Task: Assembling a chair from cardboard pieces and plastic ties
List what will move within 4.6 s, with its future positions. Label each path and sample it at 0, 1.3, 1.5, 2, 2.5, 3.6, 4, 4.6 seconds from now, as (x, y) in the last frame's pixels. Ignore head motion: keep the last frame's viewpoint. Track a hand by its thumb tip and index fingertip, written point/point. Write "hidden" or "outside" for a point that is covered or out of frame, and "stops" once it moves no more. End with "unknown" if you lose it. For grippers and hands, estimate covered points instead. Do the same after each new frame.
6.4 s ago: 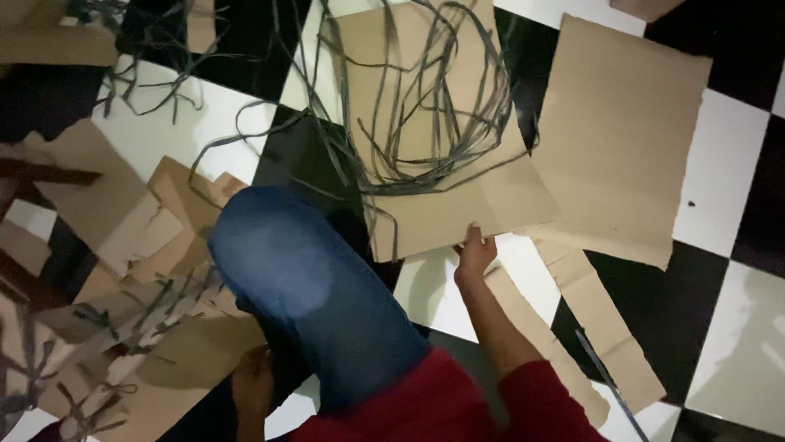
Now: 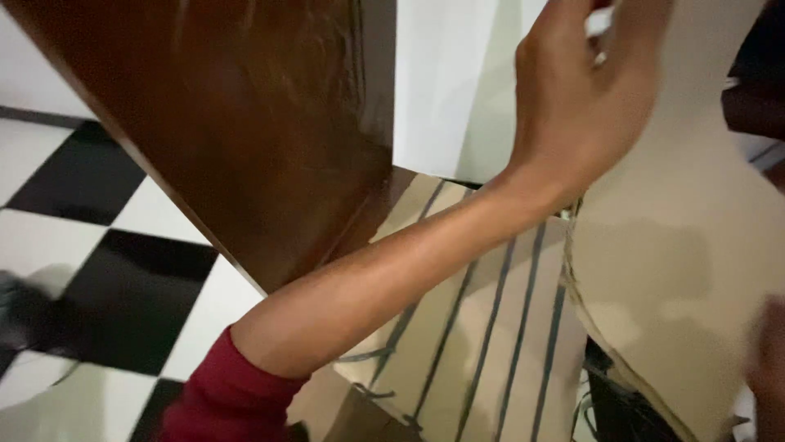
large cardboard sheet: (675, 246) outside outside outside (377, 93) outside (342, 55) (306, 34)
right hand: (736, 313)/(743, 296) outside outside outside (540, 264)/(550, 274) outside (233, 163)/(243, 196) (176, 126)/(225, 149)

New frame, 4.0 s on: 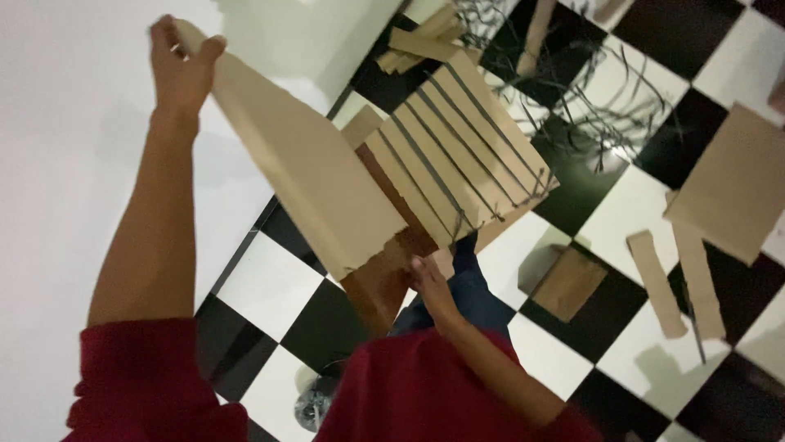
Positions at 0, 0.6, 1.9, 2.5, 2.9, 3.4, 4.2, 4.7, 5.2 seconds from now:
large cardboard sheet: (309, 172) (319, 192) (313, 187) (296, 151) (324, 154) (285, 156) stops
left hand: (215, 50)/(167, 14) (228, 85)/(206, 47) (281, 249)/(253, 215) (296, 271)/(241, 235) (305, 274)/(261, 237) (387, 267)/(345, 261) (495, 243)/(480, 233) (535, 204)/(501, 191) (561, 147)/(557, 140)
right hand: (415, 262)/(408, 261) (400, 276)/(401, 262) (344, 279)/(347, 243) (529, 303)/(527, 294) (492, 288)/(491, 285) (543, 240)/(538, 238) (571, 115)/(577, 110) (612, 80)/(610, 71) (602, 227)/(593, 215)

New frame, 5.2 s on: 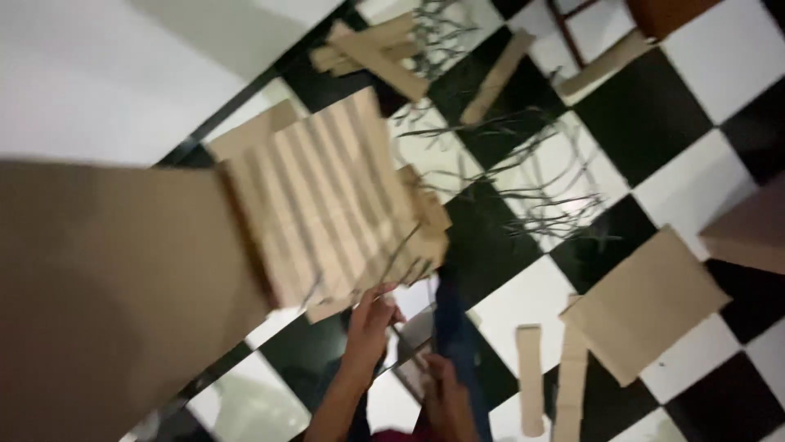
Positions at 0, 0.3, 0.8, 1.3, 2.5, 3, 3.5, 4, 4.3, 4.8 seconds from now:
dark plastic tie: (405, 338) (362, 349) (145, 292) outside outside outside (20, 248) (121, 388) (67, 304) (72, 283)
left hand: (392, 304)/(397, 289) (338, 321)/(359, 318) outside/(36, 222) outside (18, 379)/(15, 369) (67, 386)/(80, 369) (110, 406)/(122, 402) (126, 437)/(132, 429) (122, 439)/(128, 433) (150, 375)/(159, 366)
right hand: (425, 383)/(427, 361) (408, 405)/(402, 402) (254, 345)/(255, 334) (60, 280)/(63, 266) (118, 348)/(128, 349) (114, 397)/(116, 400) (129, 399)/(141, 382) (123, 392)/(134, 381) (139, 385)/(143, 385) (134, 399)/(149, 392)

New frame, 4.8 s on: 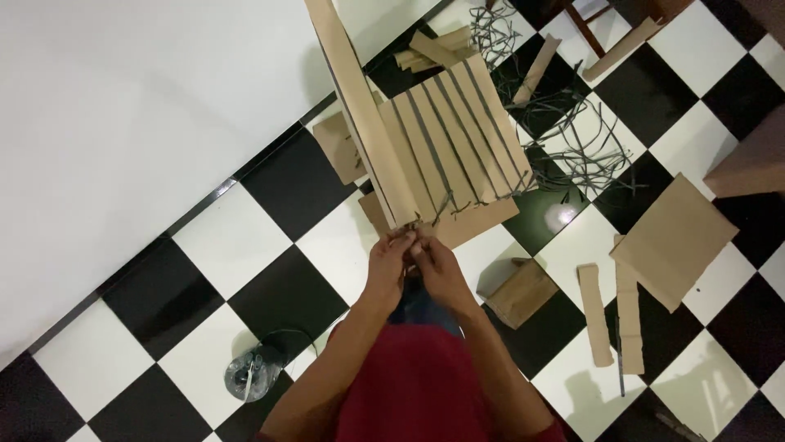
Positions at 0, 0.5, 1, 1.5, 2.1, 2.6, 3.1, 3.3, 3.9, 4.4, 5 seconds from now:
dark plastic tie: (362, 147) (413, 247) (379, 132) (382, 133) (390, 133) (393, 129) (394, 130) (393, 131) (385, 127) (380, 133) (388, 135)
left hand: (412, 234)/(408, 234) (403, 231)/(407, 241) (401, 231)/(406, 238) (406, 239)/(406, 241) (403, 241)/(406, 238) (406, 243)/(408, 242) (402, 238)/(399, 240) (402, 237)/(398, 239) (386, 229)/(381, 226) (391, 227)/(388, 229) (398, 230)/(397, 229)
right hand: (412, 247)/(409, 251) (426, 251)/(427, 253) (440, 246)/(442, 246) (428, 226)/(430, 225) (417, 237)/(420, 231) (427, 234)/(425, 237) (455, 244)/(455, 248) (468, 239)/(465, 244) (475, 223)/(500, 216) (423, 225)/(417, 230) (414, 251)/(403, 254)

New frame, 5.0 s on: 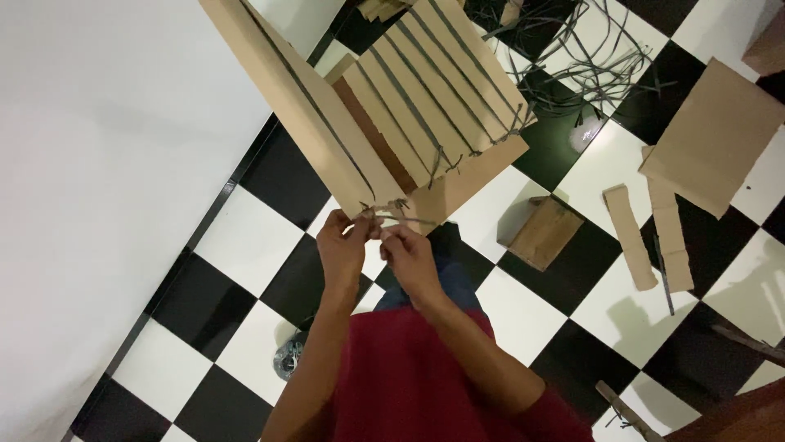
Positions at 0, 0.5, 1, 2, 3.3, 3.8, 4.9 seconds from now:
left hand: (363, 217)/(363, 216) (370, 219)/(370, 221) (366, 219)/(360, 219) (343, 227)/(346, 225) (502, 192)/(487, 192) (517, 93)/(499, 78) (520, 75)/(505, 58)
right hand: (385, 234)/(375, 239) (385, 217)/(377, 227) (380, 210)/(372, 221) (401, 204)/(392, 210) (554, 211)/(554, 219) (550, 87)/(550, 89) (534, 69)/(539, 63)

